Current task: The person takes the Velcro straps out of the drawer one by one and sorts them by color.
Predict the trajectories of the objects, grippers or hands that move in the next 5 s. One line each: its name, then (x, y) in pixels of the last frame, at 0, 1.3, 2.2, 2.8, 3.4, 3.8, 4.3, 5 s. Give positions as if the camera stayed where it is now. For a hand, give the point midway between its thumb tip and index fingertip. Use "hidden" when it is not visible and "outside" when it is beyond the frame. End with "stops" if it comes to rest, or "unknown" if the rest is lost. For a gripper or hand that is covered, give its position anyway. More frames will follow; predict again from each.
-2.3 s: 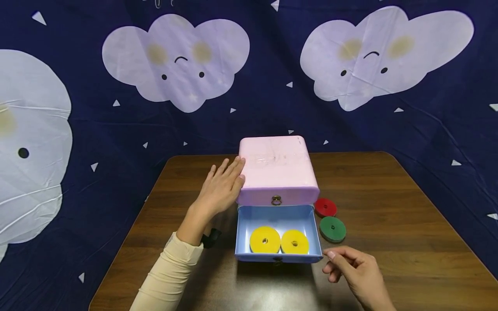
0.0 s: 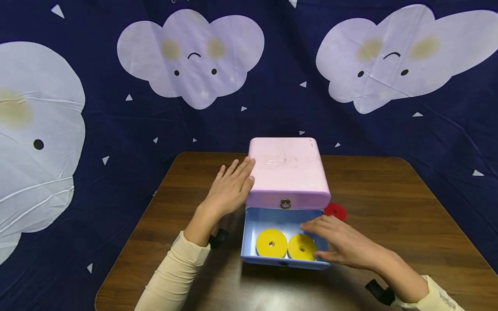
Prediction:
smaller yellow Velcro roll: (302, 248) (302, 248) (302, 248) (303, 246) (308, 241) (315, 236) (329, 236) (353, 244)
right hand: (308, 244) (303, 249) (301, 251) (303, 248) (309, 244) (316, 240) (328, 238) (353, 245)

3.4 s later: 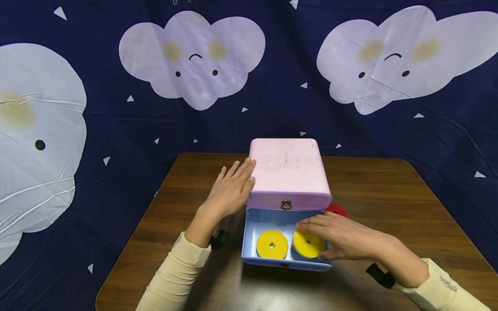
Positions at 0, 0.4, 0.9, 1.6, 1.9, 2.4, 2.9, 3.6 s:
smaller yellow Velcro roll: (309, 242) (316, 238) (330, 237) (354, 245) (358, 248) (357, 254) (354, 259) (352, 263)
right hand: (310, 245) (317, 241) (329, 239) (354, 247) (357, 251) (355, 255) (354, 259) (352, 262)

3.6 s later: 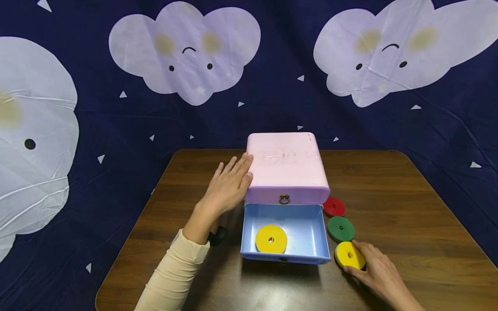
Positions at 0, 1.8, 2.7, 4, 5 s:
right hand: (350, 255) (353, 243) (325, 231) (286, 232) (276, 241)

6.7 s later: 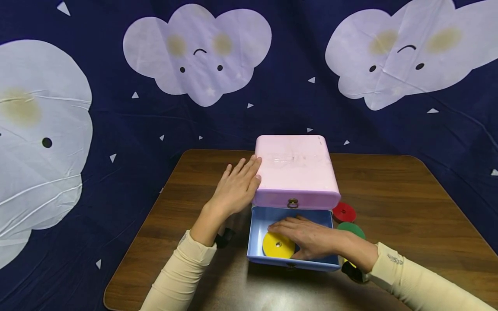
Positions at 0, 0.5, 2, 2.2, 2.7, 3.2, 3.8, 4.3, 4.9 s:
larger yellow Velcro roll: (279, 244) (280, 243) (287, 237) (290, 236) (305, 234) (327, 232) (355, 237) (382, 245) (400, 255)
right hand: (278, 248) (281, 246) (289, 239) (293, 237) (308, 236) (331, 234) (359, 240) (389, 248) (405, 258)

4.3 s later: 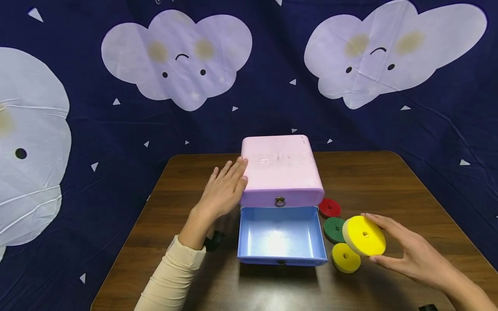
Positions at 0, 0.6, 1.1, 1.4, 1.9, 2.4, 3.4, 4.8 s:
larger yellow Velcro roll: (364, 236) (381, 244) (383, 258) (382, 261) stops
right hand: (370, 239) (385, 247) (386, 259) (385, 261) (381, 263) (379, 262) (379, 257) (303, 289)

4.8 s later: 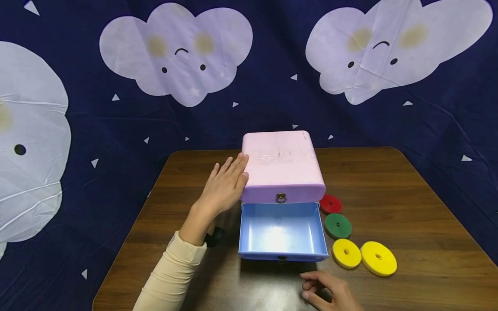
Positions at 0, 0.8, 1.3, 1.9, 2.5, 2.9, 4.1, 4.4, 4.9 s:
blue plastic drawer: (282, 232) (282, 232) (282, 232) (282, 230) (281, 225) (281, 220) (280, 210) stops
right hand: (304, 285) (284, 274) (275, 271) (275, 264) (273, 250) (273, 238) (271, 219) stops

